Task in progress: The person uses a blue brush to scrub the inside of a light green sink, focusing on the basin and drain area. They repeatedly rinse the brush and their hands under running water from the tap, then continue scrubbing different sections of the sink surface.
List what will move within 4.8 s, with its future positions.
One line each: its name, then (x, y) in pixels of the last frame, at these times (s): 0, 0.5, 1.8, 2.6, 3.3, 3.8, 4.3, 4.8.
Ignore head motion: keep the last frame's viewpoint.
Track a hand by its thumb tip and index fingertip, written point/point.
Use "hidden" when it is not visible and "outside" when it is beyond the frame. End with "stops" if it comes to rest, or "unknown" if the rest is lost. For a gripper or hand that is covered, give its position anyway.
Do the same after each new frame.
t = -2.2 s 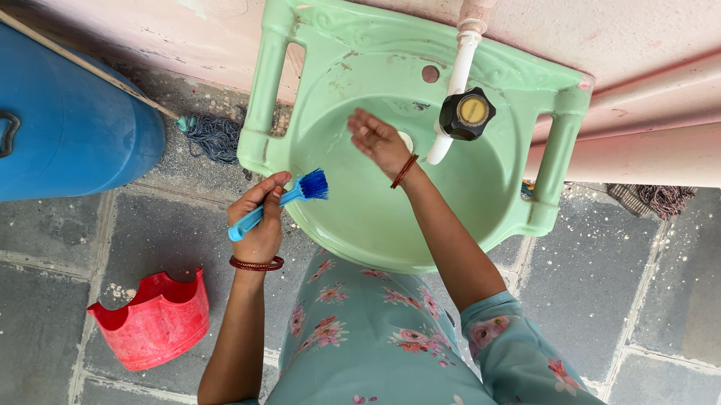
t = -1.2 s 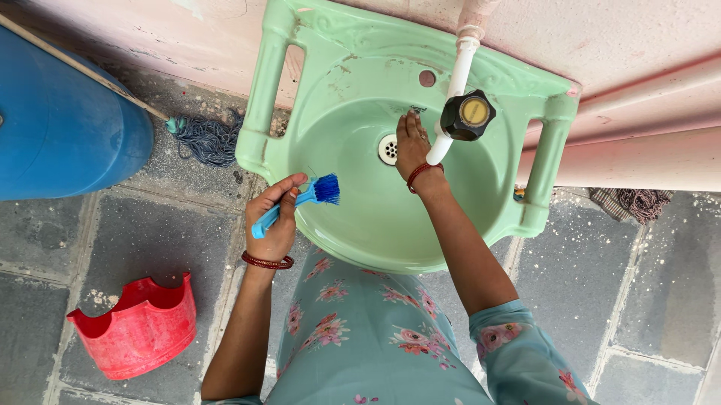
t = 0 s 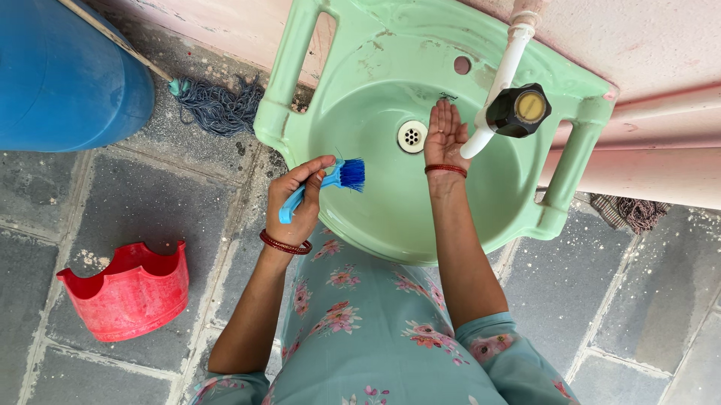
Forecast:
blue scrub brush: (326, 182) (328, 184) (336, 182) (339, 175) (342, 178) stops
left hand: (319, 172)/(331, 158) (325, 173)/(336, 160) (333, 169)/(345, 158) (333, 163)/(345, 152) (339, 167)/(351, 157) stops
right hand: (465, 124)/(454, 106) (453, 136)/(443, 119) (445, 141)/(438, 130) (455, 120)/(442, 105) (442, 125)/(444, 134) (470, 115)/(454, 99) (443, 124)/(438, 128) (468, 117)/(453, 96)

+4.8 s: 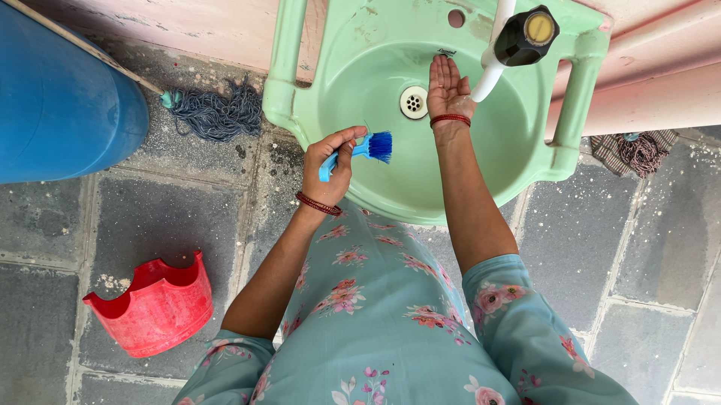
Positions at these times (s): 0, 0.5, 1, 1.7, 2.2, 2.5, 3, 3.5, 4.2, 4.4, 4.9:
blue scrub brush: (356, 152) (357, 152) (356, 152) (362, 152) (314, 126) (312, 126) (380, 125) (410, 128) (407, 110) (434, 128) (400, 117)
left hand: (353, 138)/(364, 127) (352, 140)/(366, 129) (352, 141)/(364, 129) (358, 140)/(366, 127) (308, 114)/(308, 97) (308, 114)/(308, 95) (379, 111)/(382, 102) (409, 122)/(408, 110) (428, 121)/(428, 112) (439, 117)/(440, 110) (403, 102)/(402, 95)
right hand: (466, 78)/(449, 59) (466, 77)/(450, 57) (458, 85)/(448, 70) (447, 95)/(436, 85) (431, 153)/(422, 159) (408, 125)/(391, 122) (438, 150)/(431, 149) (451, 137)/(452, 134) (426, 112)/(436, 125) (480, 162)/(477, 176) (434, 109)/(430, 106)

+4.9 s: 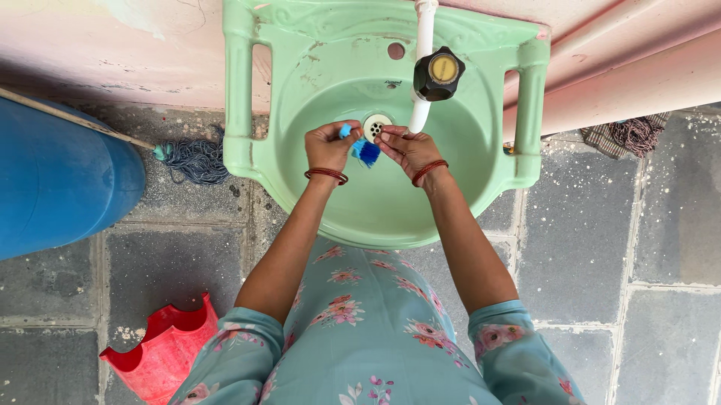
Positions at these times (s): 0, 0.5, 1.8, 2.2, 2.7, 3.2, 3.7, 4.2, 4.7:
blue scrub brush: (358, 145) (317, 143) (301, 199) (298, 197) (318, 188) (322, 198) (322, 194) (317, 195) (312, 194)
left hand: (359, 131)/(357, 124) (316, 132)/(309, 122) (295, 193)/(289, 185) (292, 192)/(286, 184) (313, 184)/(308, 177) (317, 193)/(311, 189) (317, 189)/(310, 184) (314, 190)/(307, 186) (308, 190)/(302, 187)
right hand: (390, 133)/(386, 130) (384, 120)/(381, 132) (278, 127)/(274, 138) (294, 34)/(287, 22) (407, 117)/(415, 128) (268, 134)/(260, 142) (425, 118)/(431, 130) (325, 122)/(333, 133) (289, 9)/outside

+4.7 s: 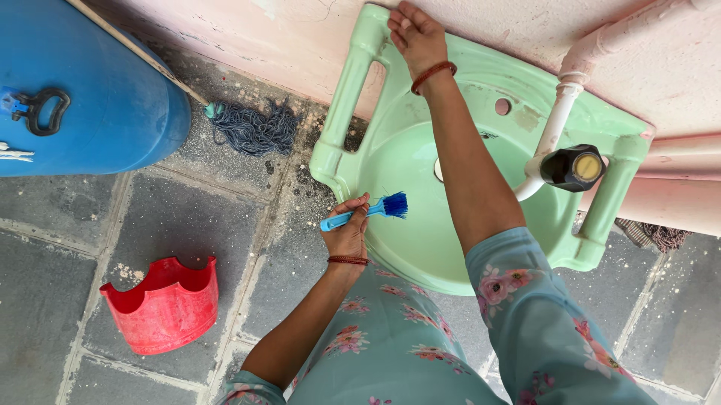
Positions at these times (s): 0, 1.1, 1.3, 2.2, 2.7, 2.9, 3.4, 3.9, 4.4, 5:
blue scrub brush: (367, 211) (381, 204) (383, 205) (406, 210) (416, 213) (413, 208) (435, 200) (458, 203) (412, 191) (416, 195)
left hand: (364, 206)/(360, 202) (379, 198)/(374, 194) (381, 200)/(375, 195) (405, 205)/(400, 201) (414, 207)/(411, 202) (411, 202)/(407, 195) (437, 192)/(433, 184) (462, 191)/(458, 186) (415, 184)/(411, 176) (419, 189)/(412, 181)
right hand: (404, 20)/(398, 7) (415, 24)/(400, 25) (433, 22)/(421, 16) (505, 116)/(500, 120) (578, 125)/(567, 121) (503, 166)/(495, 162) (474, 151)/(484, 162) (639, 137)/(628, 151) (449, 175)/(457, 190) (530, 119)/(521, 129)

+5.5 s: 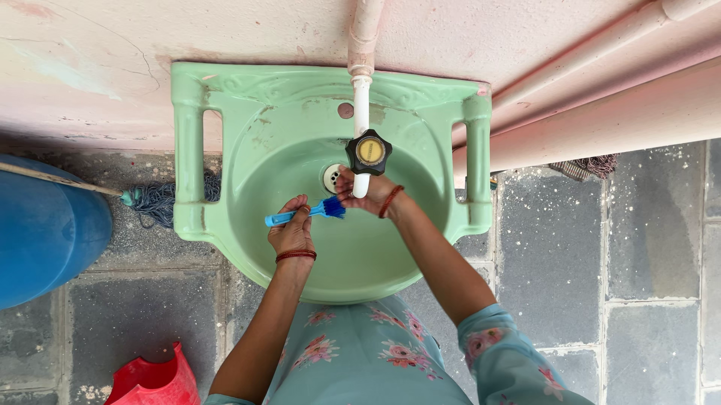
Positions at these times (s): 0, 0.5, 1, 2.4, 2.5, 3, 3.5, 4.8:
blue scrub brush: (309, 213) (350, 198) (343, 197) (282, 194) (283, 195) (300, 194) (340, 215) (263, 139)
black and yellow tap knob: (370, 152) (370, 152) (370, 152) (370, 152) (370, 152) (370, 152) (334, 158) (342, 136)
left hand: (306, 207)/(297, 200) (348, 185)/(347, 177) (341, 186)/(339, 180) (288, 190)/(277, 178) (288, 189)/(277, 176) (305, 189)/(295, 175) (345, 204)/(349, 196) (240, 220)/(229, 190)
right hand: (343, 170)/(341, 180) (402, 134)/(424, 145) (485, 162)/(477, 170) (478, 196)/(468, 205) (456, 215)/(448, 223) (338, 195)/(334, 188) (319, 150)/(321, 135) (277, 152)/(273, 149)

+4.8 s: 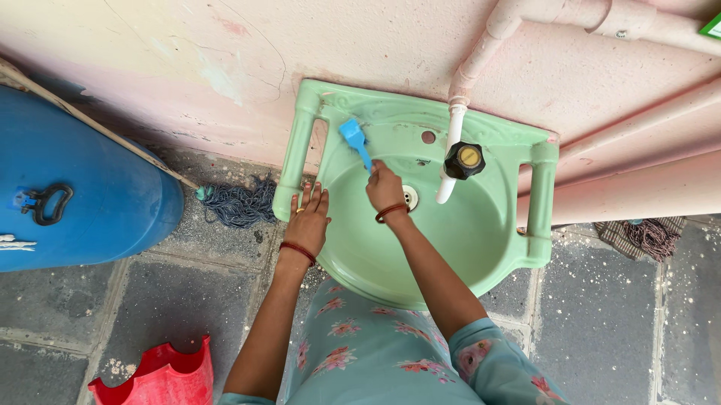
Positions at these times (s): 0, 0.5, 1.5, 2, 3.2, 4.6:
blue scrub brush: (364, 153) (355, 181) (344, 126) (306, 188) (325, 148) (413, 130)
left hand: (326, 219)/(324, 191) (315, 224)/(316, 200) (307, 220)/(305, 194) (296, 224)/(265, 187) (305, 218)/(248, 185) (292, 221)/(249, 174)
right hand: (374, 166)/(369, 163) (369, 187)/(363, 183) (350, 128)/(349, 129) (323, 197)/(314, 195) (337, 155)/(334, 154) (424, 156)/(421, 143)

